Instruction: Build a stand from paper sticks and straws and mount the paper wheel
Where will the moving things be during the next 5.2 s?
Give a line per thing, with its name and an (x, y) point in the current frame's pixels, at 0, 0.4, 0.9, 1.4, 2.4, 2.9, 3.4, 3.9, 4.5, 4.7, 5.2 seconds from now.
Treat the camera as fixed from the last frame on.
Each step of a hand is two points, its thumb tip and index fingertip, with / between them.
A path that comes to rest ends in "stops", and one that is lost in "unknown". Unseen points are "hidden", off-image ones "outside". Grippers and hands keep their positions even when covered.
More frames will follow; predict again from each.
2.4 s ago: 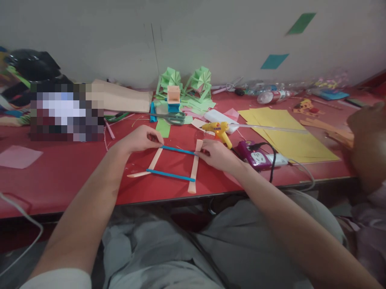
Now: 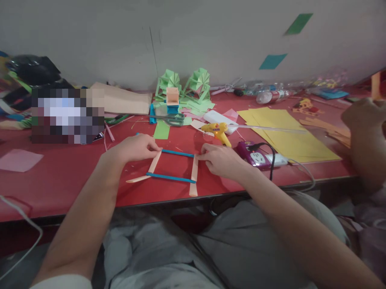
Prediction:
left hand: (157, 153)/(159, 154) (156, 155)/(160, 155) (154, 153)/(160, 153) (155, 152)/(159, 154) (159, 145)/(158, 148) (138, 165)/(142, 160) (151, 163)/(149, 158) (154, 162)/(158, 159) (153, 168)/(156, 163) (154, 167)/(155, 166) (151, 170)/(155, 169)
right hand: (208, 159)/(196, 159) (210, 158)/(196, 159) (210, 158)/(196, 159) (209, 159)/(196, 159) (204, 149)/(204, 156) (202, 192)/(198, 181) (198, 164)/(202, 170) (196, 164)/(196, 162) (195, 169)/(197, 171) (196, 171)/(197, 175) (207, 183)/(199, 178)

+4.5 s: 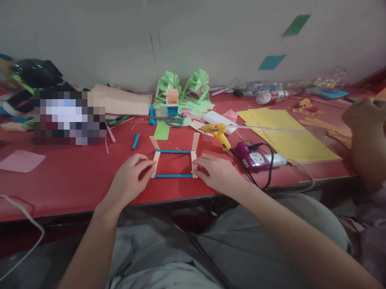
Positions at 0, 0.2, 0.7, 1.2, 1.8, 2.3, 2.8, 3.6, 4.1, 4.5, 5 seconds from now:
stand frame of peach paper sticks and blue straws: (174, 164) (174, 164) (175, 164) (175, 164) (174, 165) (174, 159) (170, 155) (170, 155) (170, 155) (169, 155) (167, 153)
left hand: (153, 168)/(156, 164) (154, 168)/(156, 166) (152, 171)/(156, 169) (147, 189)/(153, 176) (149, 187)/(153, 175) (150, 165)/(146, 156) (143, 152)/(143, 152) (167, 179)/(165, 173) (174, 175)/(172, 174) (174, 174)/(171, 173) (173, 170)/(169, 171)
right hand: (195, 169)/(196, 171) (195, 171)/(197, 175) (206, 183)/(199, 178) (204, 186)/(198, 184) (202, 186)/(198, 185) (206, 159)/(206, 145) (197, 158)/(195, 152) (200, 156)/(194, 153) (196, 158)/(196, 158) (196, 157)/(196, 159) (202, 152)/(198, 151)

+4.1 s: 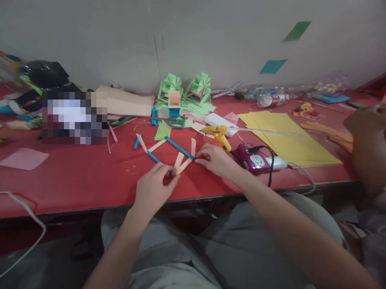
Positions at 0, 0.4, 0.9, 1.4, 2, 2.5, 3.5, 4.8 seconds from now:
left hand: (175, 175)/(173, 175) (175, 174)/(172, 174) (173, 170)/(170, 171) (173, 170)/(170, 171) (174, 169)/(170, 171) (172, 169)/(168, 171) (171, 168)/(168, 170) (179, 180)/(176, 178)
right hand: (197, 159)/(197, 159) (197, 158)/(197, 161) (203, 153)/(199, 152) (199, 155)/(195, 155) (191, 157)/(190, 160) (192, 156)/(192, 158) (202, 151)/(202, 156) (202, 139)/(213, 151)

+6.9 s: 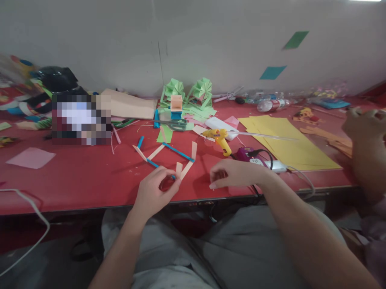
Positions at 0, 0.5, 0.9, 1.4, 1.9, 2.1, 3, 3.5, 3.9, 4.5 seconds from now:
left hand: (178, 179)/(177, 179) (178, 179)/(177, 179) (177, 180)/(176, 179) (181, 179)/(181, 179) (144, 178)/(144, 173) (144, 174)/(145, 165) (158, 167)/(154, 172) (159, 168)/(151, 172) (160, 168)/(153, 172) (160, 165)/(153, 169)
right hand: (211, 189)/(214, 188) (214, 188)/(221, 188) (218, 198)/(223, 192) (189, 184)/(196, 182) (194, 170)/(196, 170) (192, 172)/(195, 172) (196, 167)/(198, 169) (195, 167)/(198, 168) (195, 168)/(198, 168) (196, 167)/(199, 165)

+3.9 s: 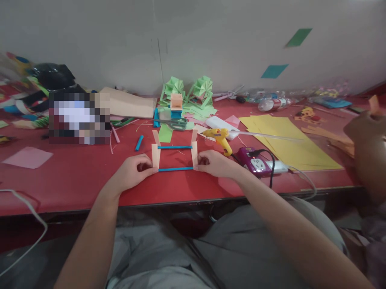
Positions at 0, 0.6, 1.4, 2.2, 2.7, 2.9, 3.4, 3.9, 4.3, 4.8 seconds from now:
left hand: (159, 168)/(152, 172) (159, 165)/(152, 169) (157, 165)/(158, 162) (154, 166)/(154, 160) (155, 166)/(150, 154) (151, 171)/(154, 165) (155, 151)/(153, 142) (162, 150)/(160, 150) stops
right hand: (195, 168)/(198, 168) (196, 167)/(199, 165) (193, 162)/(199, 164) (195, 167)/(199, 165) (195, 168)/(199, 165) (199, 170)/(198, 169) (200, 153)/(197, 148) (196, 153)/(194, 152) (197, 153)/(194, 153) (196, 157)/(195, 158)

